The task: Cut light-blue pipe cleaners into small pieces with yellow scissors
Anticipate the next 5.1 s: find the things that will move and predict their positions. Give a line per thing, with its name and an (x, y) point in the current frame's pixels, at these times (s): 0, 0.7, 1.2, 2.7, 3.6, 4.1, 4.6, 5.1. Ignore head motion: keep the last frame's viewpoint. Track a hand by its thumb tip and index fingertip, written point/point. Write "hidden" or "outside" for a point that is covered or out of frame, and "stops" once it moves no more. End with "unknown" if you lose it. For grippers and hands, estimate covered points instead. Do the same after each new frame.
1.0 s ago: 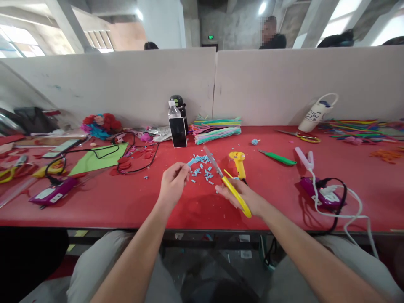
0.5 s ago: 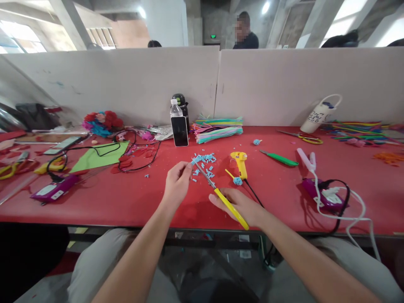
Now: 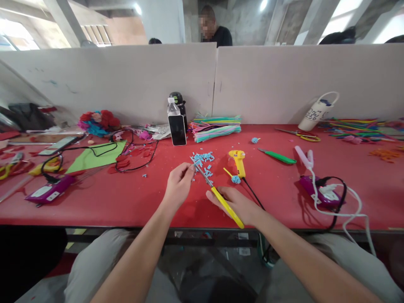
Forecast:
large scissors with yellow and red handles: (216, 193) (214, 187) (224, 181) (222, 176) (245, 167) (252, 167) (248, 176) (265, 165)
left hand: (194, 167)/(192, 178) (194, 166)/(193, 175) (195, 170)/(196, 178) (180, 168)/(186, 167) (182, 168)/(185, 168) (206, 165)/(208, 154) (218, 172)/(214, 178) (210, 240)/(214, 248)
right hand: (208, 198)/(221, 204) (206, 191)/(221, 203) (214, 180)/(224, 196) (219, 176)/(232, 180) (239, 174)/(242, 179) (249, 167)/(240, 181) (243, 177)/(235, 191) (263, 165)/(247, 179)

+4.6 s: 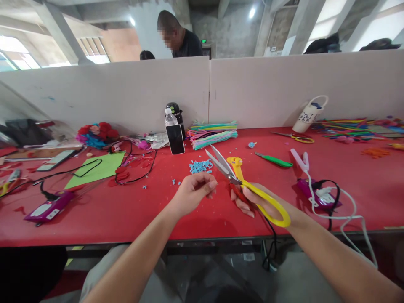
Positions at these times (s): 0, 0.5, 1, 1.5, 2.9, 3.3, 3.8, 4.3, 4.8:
large scissors with yellow and red handles: (246, 186) (261, 175) (264, 172) (258, 174) (242, 189) (242, 203) (244, 195) (244, 190) (251, 188)
small light-blue pipe cleaner piece: hidden hidden hidden hidden (196, 178) (200, 193) (194, 177) (220, 194) (207, 193)
left hand: (217, 183)/(214, 189) (213, 252)/(218, 260) (227, 279)/(220, 276) (214, 224)/(215, 219) (197, 183)/(197, 183) (199, 192)/(195, 199) (192, 177)/(193, 182) (220, 193)/(219, 201) (203, 193)/(203, 196)
right hand: (242, 188)/(235, 201) (259, 175)/(246, 189) (263, 169)/(251, 186) (258, 172)/(247, 188) (239, 195)/(240, 193) (239, 208)/(249, 204) (235, 200)/(240, 200) (230, 198)/(234, 202) (234, 198)/(242, 200)

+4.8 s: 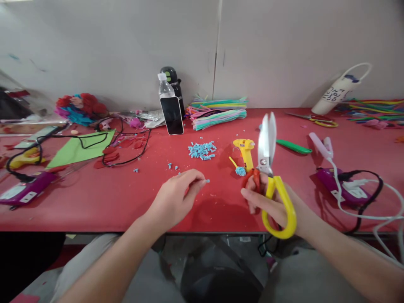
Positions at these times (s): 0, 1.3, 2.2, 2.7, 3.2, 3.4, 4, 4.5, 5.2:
large scissors with yellow and red handles: (268, 178) (247, 203) (247, 203) (247, 203) (247, 204) (247, 204) (248, 204) stops
small light-blue pipe cleaner piece: (207, 181) (198, 177) stops
left hand: (202, 181)/(202, 185) (189, 179)/(192, 183) stops
right hand: (244, 190)/(254, 193) (246, 206)/(261, 205) (248, 205)/(259, 205) (247, 205)/(259, 205) (245, 206)/(259, 208) (247, 207)/(261, 209) (245, 206)/(261, 208) (249, 205)/(258, 206) (253, 206)/(261, 206)

